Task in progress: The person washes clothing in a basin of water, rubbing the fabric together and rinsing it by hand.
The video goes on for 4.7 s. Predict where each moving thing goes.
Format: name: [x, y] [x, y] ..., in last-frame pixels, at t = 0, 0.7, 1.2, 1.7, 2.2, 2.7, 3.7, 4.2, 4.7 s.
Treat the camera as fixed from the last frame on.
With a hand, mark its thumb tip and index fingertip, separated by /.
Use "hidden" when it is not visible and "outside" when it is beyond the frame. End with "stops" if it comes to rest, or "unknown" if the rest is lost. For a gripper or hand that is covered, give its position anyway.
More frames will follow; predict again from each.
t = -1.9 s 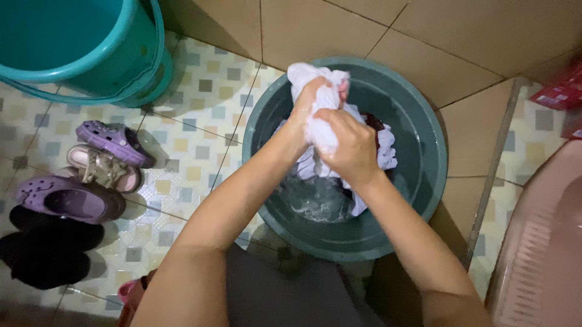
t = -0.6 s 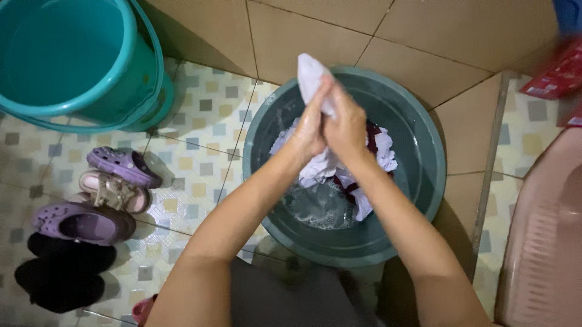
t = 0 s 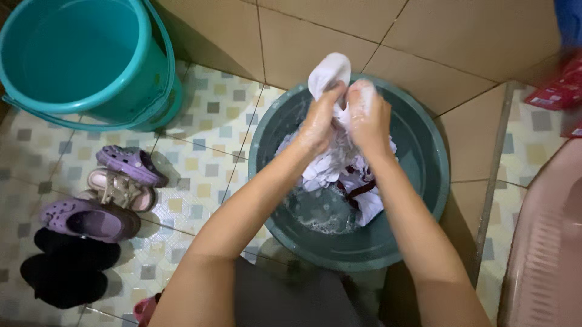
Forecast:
white garment: [333, 118] [370, 110] [357, 104] [356, 110] [341, 133] [350, 124] [337, 134] [365, 138] [349, 129]
left hand: [337, 86]/[347, 87] [363, 109]/[359, 79] [361, 90]/[353, 72] [351, 88]/[349, 85] [324, 79]/[335, 103] [338, 73]/[349, 96] [337, 56]/[336, 41] [341, 126]/[334, 107] [353, 97]/[349, 104]
right hand: [352, 89]/[351, 95] [415, 65]/[405, 56] [386, 95]/[370, 67] [383, 67]/[383, 45] [333, 79]/[343, 85] [385, 52]/[379, 71] [361, 160]/[351, 163] [378, 137]/[372, 126] [362, 101]/[369, 90]

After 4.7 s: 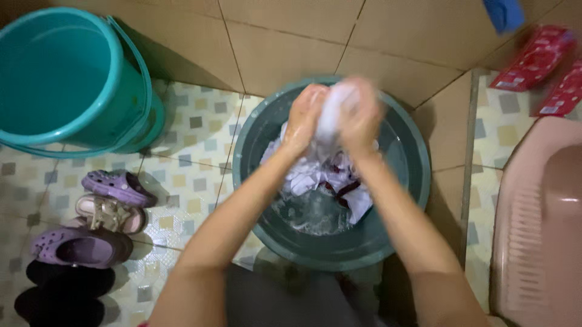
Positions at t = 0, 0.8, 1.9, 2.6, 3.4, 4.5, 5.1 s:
white garment: [329, 132] [310, 145] [329, 132] [323, 138] [319, 119] [319, 142] [309, 137]
left hand: [329, 101]/[327, 107] [305, 83]/[306, 107] [328, 112]/[325, 110] [317, 92]/[330, 96] [319, 96]/[312, 97] [304, 96]/[311, 91] [309, 63]/[318, 88]
right hand: [338, 104]/[343, 93] [301, 124]/[306, 130] [402, 53]/[395, 59] [334, 72]/[332, 69] [364, 67]/[360, 62] [308, 92]/[316, 107] [313, 127]/[329, 117]

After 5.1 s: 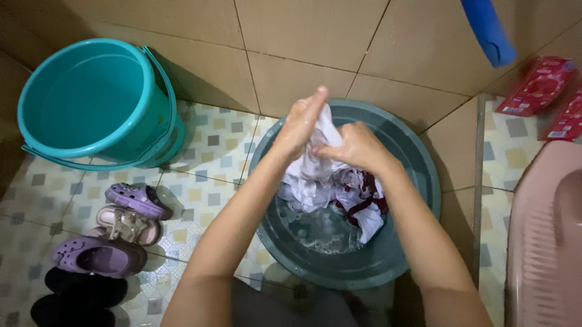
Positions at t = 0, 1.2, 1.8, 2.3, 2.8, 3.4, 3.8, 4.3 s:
white garment: [316, 154] [316, 164] [322, 167] [311, 157] [335, 145] [326, 129] [314, 144] [318, 153]
left hand: [317, 87]/[326, 109] [316, 116]/[323, 112] [315, 112]/[322, 117] [317, 108]/[324, 119] [361, 147]/[358, 136] [307, 99]/[306, 90] [305, 103]/[317, 109] [312, 109]/[321, 122]
right hand: [320, 145]/[336, 136] [305, 140]/[309, 136] [318, 114]/[323, 119] [304, 143]/[309, 147] [345, 83]/[344, 94] [355, 111]/[344, 112] [299, 155]/[301, 149] [304, 139]/[312, 144]

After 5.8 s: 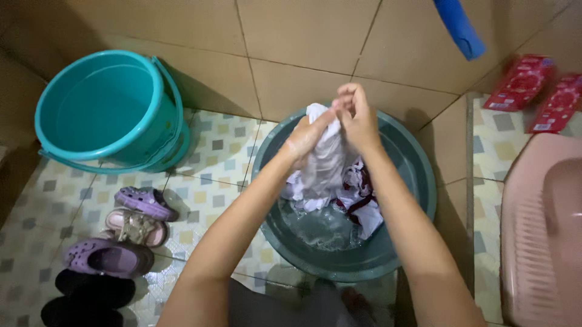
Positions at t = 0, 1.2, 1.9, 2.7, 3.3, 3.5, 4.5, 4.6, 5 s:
white garment: [324, 154] [324, 156] [307, 157] [325, 152] [342, 131] [325, 151] [318, 163] [327, 157] [326, 156]
left hand: [328, 108]/[335, 116] [313, 106]/[325, 115] [305, 101]/[310, 114] [323, 94]/[329, 109] [312, 106]/[322, 102] [309, 97]/[320, 104] [312, 106]/[323, 121] [316, 106]/[330, 116] [322, 104]/[335, 107]
right hand: [340, 96]/[341, 93] [307, 127]/[317, 115] [293, 145]/[301, 145] [320, 117]/[321, 101] [391, 72]/[391, 62] [331, 114]/[332, 108] [314, 118]/[312, 118] [327, 102]/[328, 105] [322, 107]/[328, 110]

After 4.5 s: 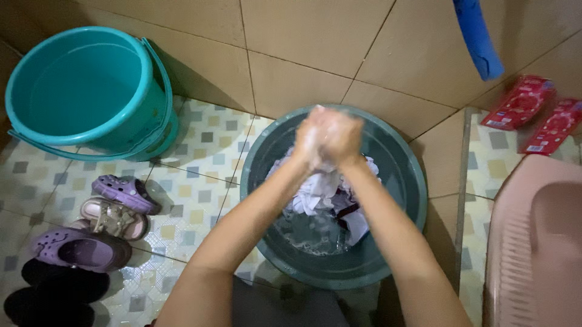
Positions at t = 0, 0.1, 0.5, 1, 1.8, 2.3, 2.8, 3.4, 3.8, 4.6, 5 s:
white garment: [320, 168] [329, 163] [329, 162] [331, 157] [326, 165] [315, 158] [327, 152] [348, 128] [334, 145] [329, 155] [327, 153]
left hand: [317, 110]/[326, 126] [320, 111]/[334, 121] [328, 109]/[340, 113] [343, 125]/[340, 115] [318, 113]/[330, 112] [316, 110]/[324, 122] [341, 129]/[346, 118] [327, 111]/[333, 110] [327, 114]/[335, 126] [319, 113]/[331, 112] [316, 110]/[328, 110]
right hand: [320, 123]/[318, 123] [334, 108]/[334, 111] [330, 113]/[335, 116] [350, 120]/[343, 119] [319, 116]/[322, 115] [308, 140]/[315, 132] [343, 124]/[336, 125] [383, 94]/[394, 69] [331, 102]/[335, 110] [322, 115]/[327, 116] [321, 114]/[329, 124]

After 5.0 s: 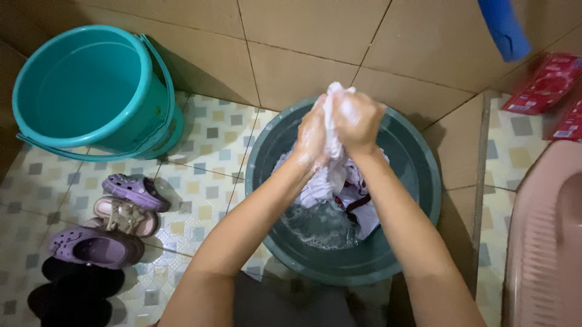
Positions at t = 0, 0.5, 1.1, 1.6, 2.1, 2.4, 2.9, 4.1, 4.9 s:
white garment: [333, 145] [341, 137] [336, 140] [332, 132] [312, 155] [321, 155] [335, 148] [338, 131] [330, 131]
left hand: [321, 100]/[334, 100] [331, 90]/[348, 96] [321, 120]/[323, 106] [326, 93]/[339, 93] [314, 94]/[325, 105] [319, 110]/[324, 102] [328, 91]/[350, 102] [320, 109]/[335, 109] [320, 109]/[329, 119]
right hand: [325, 105]/[334, 115] [353, 90]/[353, 88] [363, 109]/[365, 110] [359, 89]/[362, 81] [297, 144]/[306, 141] [320, 111]/[324, 114] [349, 107]/[341, 97] [332, 101]/[335, 85] [325, 108]/[330, 99]

